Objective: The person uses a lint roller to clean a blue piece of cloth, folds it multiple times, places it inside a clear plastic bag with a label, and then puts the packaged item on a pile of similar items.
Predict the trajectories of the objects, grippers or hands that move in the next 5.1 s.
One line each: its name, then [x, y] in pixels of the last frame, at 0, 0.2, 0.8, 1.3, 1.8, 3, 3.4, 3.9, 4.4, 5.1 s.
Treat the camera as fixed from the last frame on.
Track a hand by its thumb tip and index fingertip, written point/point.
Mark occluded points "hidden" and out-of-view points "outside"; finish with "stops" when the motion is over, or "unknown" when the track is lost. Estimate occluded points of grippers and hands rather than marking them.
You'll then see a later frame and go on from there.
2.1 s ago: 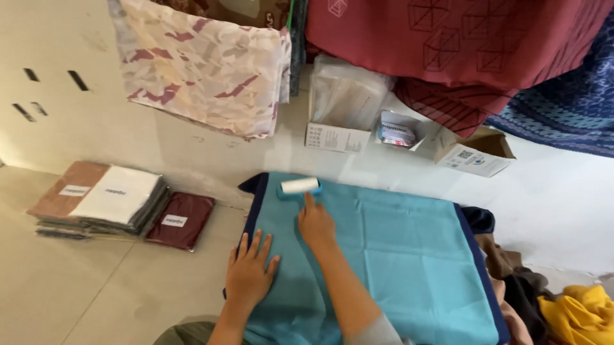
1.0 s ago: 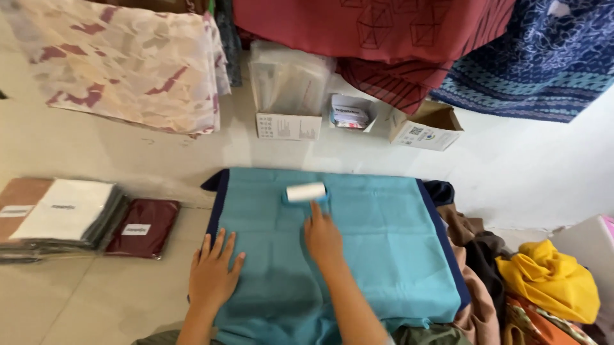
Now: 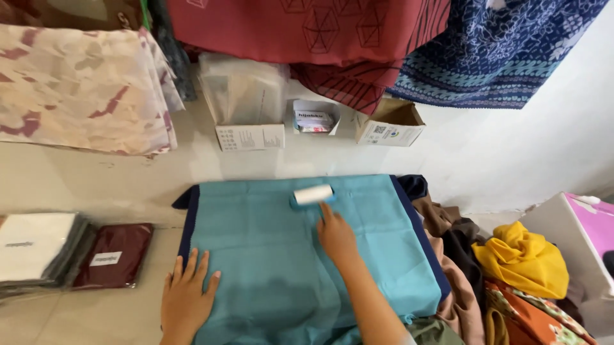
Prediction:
blue lint roller: [314, 198] [348, 268] [341, 184] [398, 292] [374, 181] [420, 186] [434, 128] [419, 133] stops
light blue cloth: [305, 257] [305, 257] [305, 257] [305, 257] [305, 257] [305, 257] [305, 257] [305, 257] [316, 262] [322, 270]
left hand: [219, 277]/[205, 256] [220, 279]/[206, 256] [219, 281]/[205, 259] [221, 283]/[207, 261] [216, 281]/[202, 258] [219, 279]/[204, 255] [192, 273]/[190, 253] [164, 306]/[176, 303] [198, 323]/[188, 334] [194, 310]/[194, 313]
right hand: [322, 226]/[324, 205] [362, 311]/[363, 285] [350, 206]/[351, 188] [417, 334]/[417, 304] [383, 204]/[384, 187] [446, 209]/[439, 191] [468, 162]/[463, 139] [466, 245]/[456, 236] [440, 287]/[450, 284] [464, 281]/[463, 283]

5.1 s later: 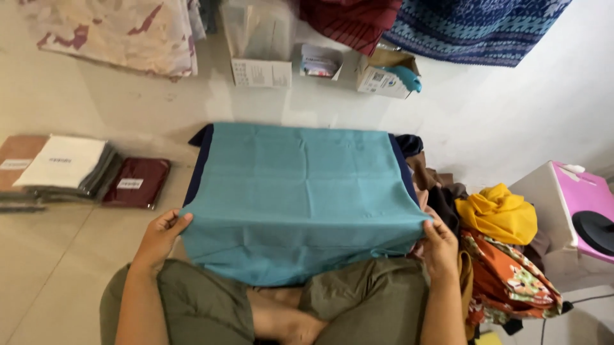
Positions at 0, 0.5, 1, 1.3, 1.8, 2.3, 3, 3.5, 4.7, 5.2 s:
light blue cloth: [305, 199] [302, 192] [296, 193] [296, 197] [295, 190] [297, 192] [299, 188] stops
left hand: [193, 212]/[193, 217] [199, 116]/[198, 122] [222, 136]/[215, 138] [221, 140]/[213, 140] [175, 203]/[169, 200] [186, 216]/[181, 244] [202, 227]/[192, 241] [195, 230]/[187, 246] [197, 244]/[188, 235] [194, 247]/[192, 235]
right hand: [429, 219]/[429, 221] [415, 127]/[416, 132] [387, 146]/[391, 150] [388, 149]/[394, 153] [403, 216]/[407, 221] [409, 235]/[417, 231] [408, 235]/[418, 229] stops

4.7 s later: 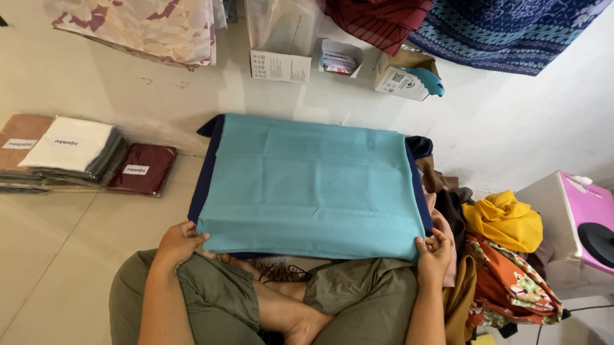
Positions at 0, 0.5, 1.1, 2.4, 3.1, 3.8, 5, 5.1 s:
blue lint roller: [426, 78] [426, 78] [426, 78] [233, 123] [295, 178] [317, 228] [365, 209] [361, 180]
left hand: [206, 238]/[196, 228] [203, 241]/[201, 229] [198, 208]/[183, 196] [223, 188]/[216, 172] [220, 188]/[211, 172] [220, 189]/[211, 174] [218, 202]/[211, 184] [219, 202]/[212, 185]
right hand: [419, 239]/[433, 230] [421, 240]/[434, 231] [439, 137]/[449, 136] [240, 139]/[242, 123] [303, 207]/[306, 187] [330, 260]/[329, 238] [370, 238]/[376, 218] [365, 204]/[372, 186]

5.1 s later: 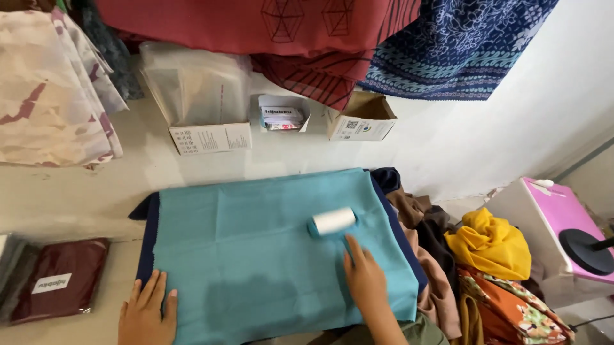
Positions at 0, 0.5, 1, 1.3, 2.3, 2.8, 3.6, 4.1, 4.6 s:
blue lint roller: [335, 225] [334, 214] [372, 226] [353, 175] [419, 119] [387, 120] stops
left hand: [175, 295]/[163, 276] [171, 292]/[159, 274] [169, 294]/[158, 276] [168, 293]/[156, 277] [147, 289]/[142, 275] [135, 319]/[138, 334] outside outside outside
right hand: [345, 258]/[348, 237] [344, 247]/[347, 226] [382, 259]/[387, 239] [361, 197]/[365, 181] [441, 162]/[442, 141] [439, 223]/[426, 222] [411, 285]/[412, 288] [408, 286]/[409, 287] [408, 290]/[406, 286]

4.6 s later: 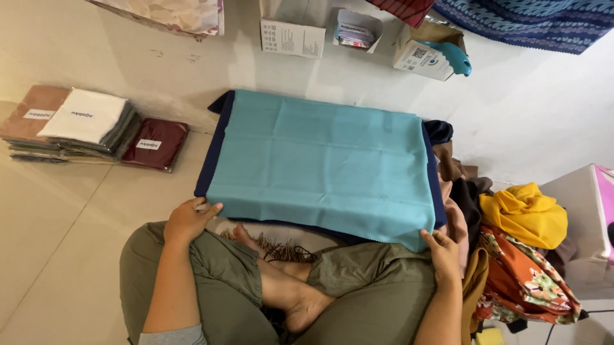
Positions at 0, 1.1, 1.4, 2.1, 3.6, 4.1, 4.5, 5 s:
blue lint roller: [452, 55] [452, 55] [452, 55] [452, 55] [381, 84] [250, 169] [409, 188] [326, 178]
light blue cloth: [322, 166] [328, 128] [332, 118] [324, 155] stops
left hand: [221, 207]/[208, 212] [209, 83]/[205, 91] [207, 86]/[200, 97] [225, 173]/[215, 158] [207, 150]/[220, 139] [228, 154]/[237, 144] [246, 171]/[244, 152] [248, 169]/[245, 152]
right hand: [424, 233]/[424, 232] [467, 122]/[465, 128] [474, 122]/[473, 130] [425, 200]/[440, 199] [399, 115]/[402, 109] [295, 167]/[268, 159] [449, 192]/[430, 180] [373, 175]/[346, 167]

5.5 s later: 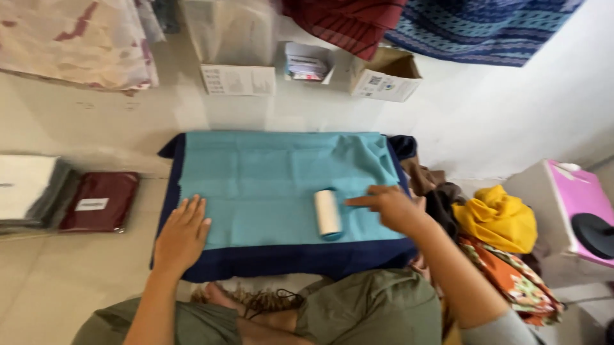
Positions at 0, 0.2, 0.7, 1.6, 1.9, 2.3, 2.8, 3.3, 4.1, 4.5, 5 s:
blue lint roller: [331, 212] [391, 217] [444, 118] [411, 82] stops
light blue cloth: [286, 189] [286, 189] [295, 195] [292, 188] [289, 182] [290, 189] [290, 194] [290, 194] [290, 203] [286, 198] [286, 196]
left hand: [208, 221]/[203, 201] [211, 220]/[207, 200] [207, 236]/[205, 222] [185, 223]/[185, 217] [190, 208]/[183, 204] [175, 216]/[170, 213] [194, 191]/[189, 183] [183, 198]/[177, 196] [197, 206]/[191, 201] [177, 196]/[170, 192] [186, 145]/[181, 150]
right hand: [373, 209]/[349, 205] [431, 221]/[409, 211] [469, 160]/[472, 130] [366, 253]/[363, 228] [394, 235]/[389, 221] [418, 221]/[414, 220] [389, 191]/[391, 185] [407, 206]/[409, 202] [391, 206]/[393, 200] [408, 205]/[410, 202] [394, 148]/[397, 148]

